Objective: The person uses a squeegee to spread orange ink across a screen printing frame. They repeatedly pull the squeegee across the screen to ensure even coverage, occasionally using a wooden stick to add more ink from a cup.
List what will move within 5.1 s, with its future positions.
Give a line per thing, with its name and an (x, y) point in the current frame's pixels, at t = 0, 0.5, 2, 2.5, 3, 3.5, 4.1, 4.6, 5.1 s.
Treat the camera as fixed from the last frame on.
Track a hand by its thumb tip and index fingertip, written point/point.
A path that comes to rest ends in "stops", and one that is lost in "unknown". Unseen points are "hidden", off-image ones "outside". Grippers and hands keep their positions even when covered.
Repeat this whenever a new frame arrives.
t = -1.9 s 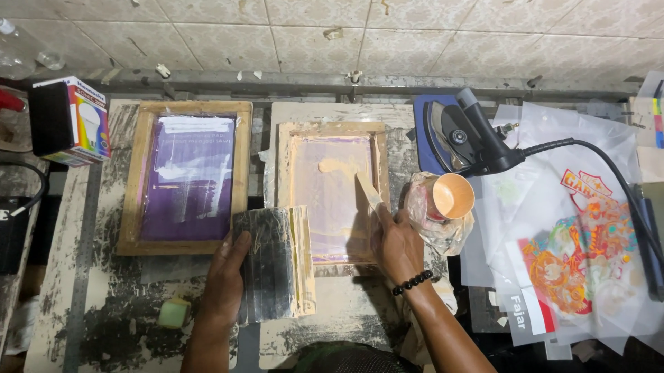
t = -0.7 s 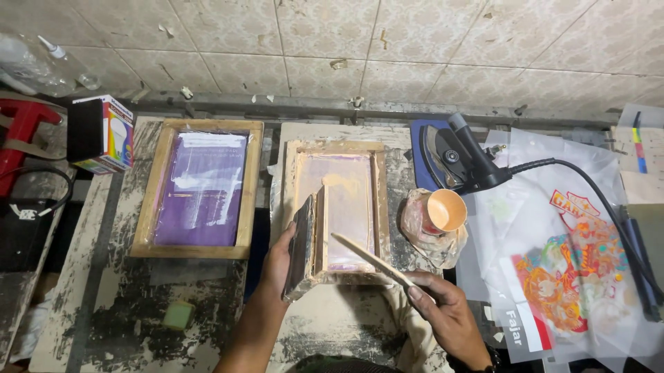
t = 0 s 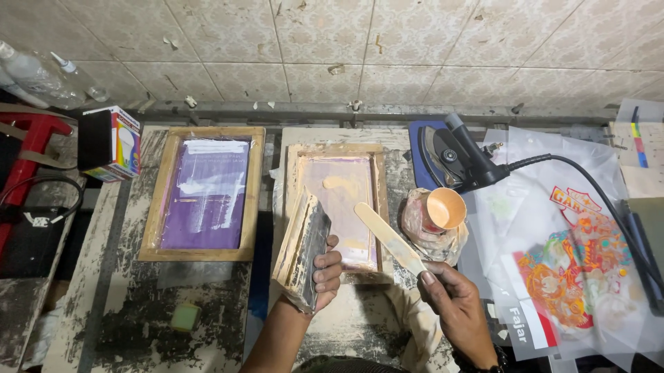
ink-stained squeegee: (303, 250) (295, 242) (331, 176) (335, 178) (336, 174) (336, 200) (332, 167) (333, 217) (332, 211)
flat wooden ink stick: (391, 239) (470, 233) stops
left hand: (317, 245)/(332, 242) (272, 236)/(287, 225) (307, 242)/(292, 229) (300, 236)/(293, 230) stops
right hand: (425, 276)/(412, 274) (481, 264)/(481, 247) (339, 167)/(339, 184) (352, 177)/(352, 185) (357, 175)/(358, 180) (360, 199)/(360, 202) (351, 165)/(351, 170) (350, 219)/(351, 222) (341, 215)/(341, 215)

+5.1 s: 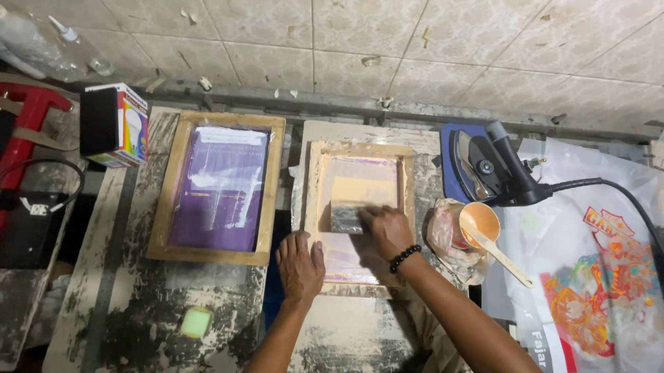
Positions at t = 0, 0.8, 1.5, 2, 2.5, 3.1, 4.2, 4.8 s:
ink-stained squeegee: (353, 218) (360, 219) (347, 176) (355, 209) (356, 184) (360, 232) (352, 235) (355, 196)
right hand: (363, 224)/(362, 223) (375, 218)/(373, 219) (357, 180)/(359, 177) (370, 208)/(363, 203) (370, 183)/(366, 177) (373, 233)/(374, 233) (369, 229)/(368, 236) (368, 195)/(369, 196)

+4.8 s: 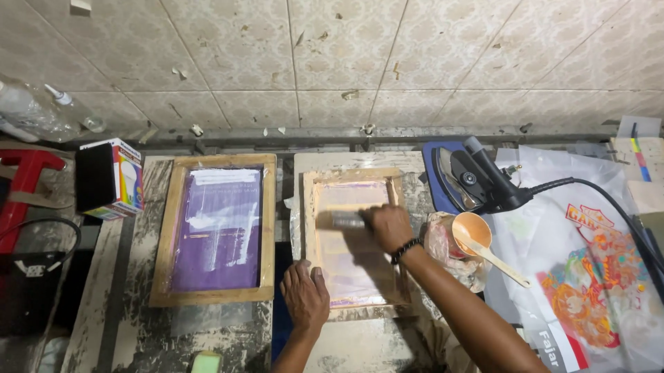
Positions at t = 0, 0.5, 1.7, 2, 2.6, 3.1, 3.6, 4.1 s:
ink-stained squeegee: (352, 220) (359, 256) (344, 255) (355, 221) (352, 202) (363, 259) (353, 244) (346, 235)
right hand: (363, 217)/(365, 218) (372, 256)/(375, 257) (365, 252)/(366, 256) (373, 224)/(373, 229) (367, 200)/(364, 200) (372, 262)/(378, 263) (365, 242)/(361, 233) (355, 233)/(363, 235)

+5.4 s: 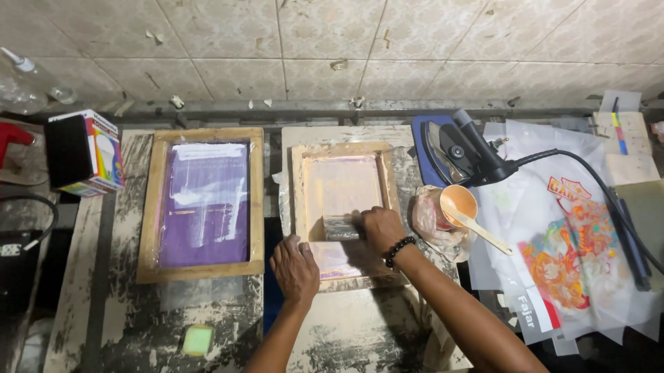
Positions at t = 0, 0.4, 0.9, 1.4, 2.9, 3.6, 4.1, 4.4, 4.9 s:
ink-stained squeegee: (345, 227) (340, 194) (331, 176) (344, 219) (340, 195) (339, 191) (342, 201) (343, 217) (339, 206)
right hand: (358, 222)/(361, 228) (349, 206)/(347, 186) (341, 173)/(341, 170) (358, 211)/(354, 212) (351, 211)/(346, 187) (347, 188)/(349, 189) (352, 199)/(349, 191) (356, 214)/(351, 208) (349, 200)/(352, 206)

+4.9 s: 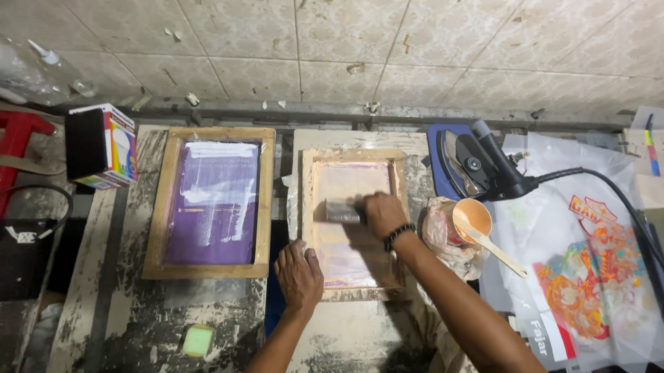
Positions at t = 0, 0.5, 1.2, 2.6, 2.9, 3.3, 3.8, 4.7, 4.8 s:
ink-stained squeegee: (348, 211) (372, 223) (385, 224) (349, 247) (348, 206) (344, 183) (366, 237) (371, 200) (358, 194)
left hand: (310, 251)/(305, 244) (105, 174)/(80, 162) (107, 127)/(62, 126) (321, 281)/(320, 270) (314, 284)/(318, 273) (302, 273)/(304, 261) (100, 191)/(77, 180) (195, 171)/(191, 156) (246, 206)/(248, 204)
right hand: (358, 206)/(362, 212) (387, 241)/(384, 223) (394, 248)/(391, 225) (357, 249)/(361, 242) (359, 224)/(356, 199) (361, 176)/(354, 174) (380, 244)/(374, 236) (382, 224)/(384, 205) (373, 211)/(367, 193)

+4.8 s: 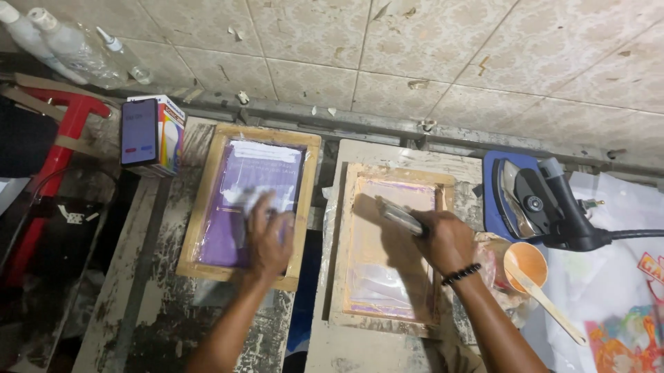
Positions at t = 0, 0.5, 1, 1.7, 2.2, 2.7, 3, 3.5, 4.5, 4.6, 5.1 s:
ink-stained squeegee: (402, 217) (385, 240) (384, 230) (387, 250) (386, 263) (384, 246) (389, 197) (389, 254) (389, 276) (391, 245) (392, 230)
left hand: (288, 218)/(290, 216) (355, 277)/(347, 258) (353, 275)/(346, 257) stops
right hand: (416, 237)/(412, 217) (399, 254)/(397, 235) (402, 229)/(403, 233) (403, 247)/(397, 239) (404, 261)/(396, 256) (396, 262)/(395, 239) (406, 198)/(400, 193) (410, 267)/(409, 266) (412, 284)/(406, 278) (403, 239)/(405, 242) (412, 226)/(399, 218)

